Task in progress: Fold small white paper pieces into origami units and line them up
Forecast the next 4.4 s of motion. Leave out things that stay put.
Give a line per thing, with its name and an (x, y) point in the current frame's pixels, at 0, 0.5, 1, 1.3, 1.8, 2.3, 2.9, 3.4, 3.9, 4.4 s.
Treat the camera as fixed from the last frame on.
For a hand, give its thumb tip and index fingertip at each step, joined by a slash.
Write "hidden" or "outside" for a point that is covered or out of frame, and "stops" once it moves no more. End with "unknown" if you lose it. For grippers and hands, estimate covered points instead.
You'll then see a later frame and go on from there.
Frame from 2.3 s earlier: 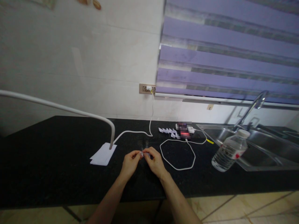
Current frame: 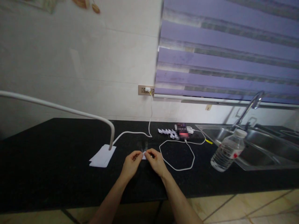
small folded white paper: (144, 156) (142, 153) (141, 153) (141, 154) (140, 157) (136, 158) (138, 152) (138, 154) (138, 154) (138, 156)
left hand: (142, 155)/(143, 156) (142, 153)/(142, 152) (141, 154)/(142, 153) (141, 153)/(142, 153) (142, 158)/(143, 153) (139, 157)/(141, 155) (138, 151)/(138, 152) (139, 153)/(140, 153) stops
right hand: (147, 152)/(145, 155) (145, 154)/(147, 147) (147, 154)/(146, 152) (146, 155)/(145, 154) (146, 154)/(144, 156) (143, 156)/(140, 158) (144, 157)/(139, 155) stops

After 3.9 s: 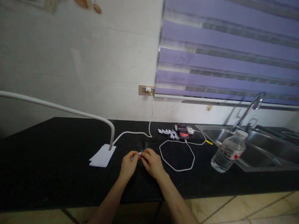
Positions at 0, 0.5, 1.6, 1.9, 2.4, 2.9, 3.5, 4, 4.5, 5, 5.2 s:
small folded white paper: (138, 154) (138, 156) (139, 155) (139, 155) (138, 156) (138, 157) (140, 157) (137, 158) (138, 157) (144, 162) (143, 161)
right hand: (142, 158)/(140, 155) (142, 157)/(140, 155) (145, 155)/(143, 153) (145, 155)/(144, 154) (144, 155)/(144, 155) (145, 156)/(143, 156) (147, 153)/(144, 153) (145, 154)/(144, 158) (146, 154)/(144, 156) stops

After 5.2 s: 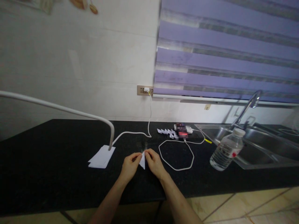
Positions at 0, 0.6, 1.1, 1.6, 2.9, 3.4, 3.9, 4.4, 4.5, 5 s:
small folded white paper: (143, 161) (142, 163) (139, 155) (140, 153) (141, 152) (140, 154) (142, 153) (140, 156) (139, 156) (141, 150)
left hand: (142, 155)/(144, 155) (142, 156)/(143, 160) (137, 151)/(137, 151) (137, 152)/(137, 152) (137, 153)/(137, 149) (137, 152)/(138, 153) (137, 151)/(138, 152) (136, 153)/(136, 156) (135, 153)/(136, 156) (139, 151)/(139, 148)

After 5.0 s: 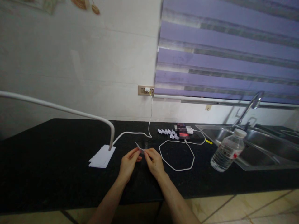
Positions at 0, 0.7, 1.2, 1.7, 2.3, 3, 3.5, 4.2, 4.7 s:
small folded white paper: (141, 150) (141, 153) (144, 156) (145, 156) (144, 155) (144, 155) (144, 155) (142, 155) (141, 155)
left hand: (140, 152)/(139, 148) (141, 153)/(141, 151) (144, 156)/(143, 152) (145, 157)/(144, 153) (145, 156)/(144, 152) (144, 156)/(144, 152) (145, 159)/(144, 151) (141, 157)/(143, 152) (140, 155)/(143, 153)
right hand: (147, 153)/(142, 150) (144, 155)/(142, 155) (146, 153)/(145, 154) (146, 153)/(144, 154) stops

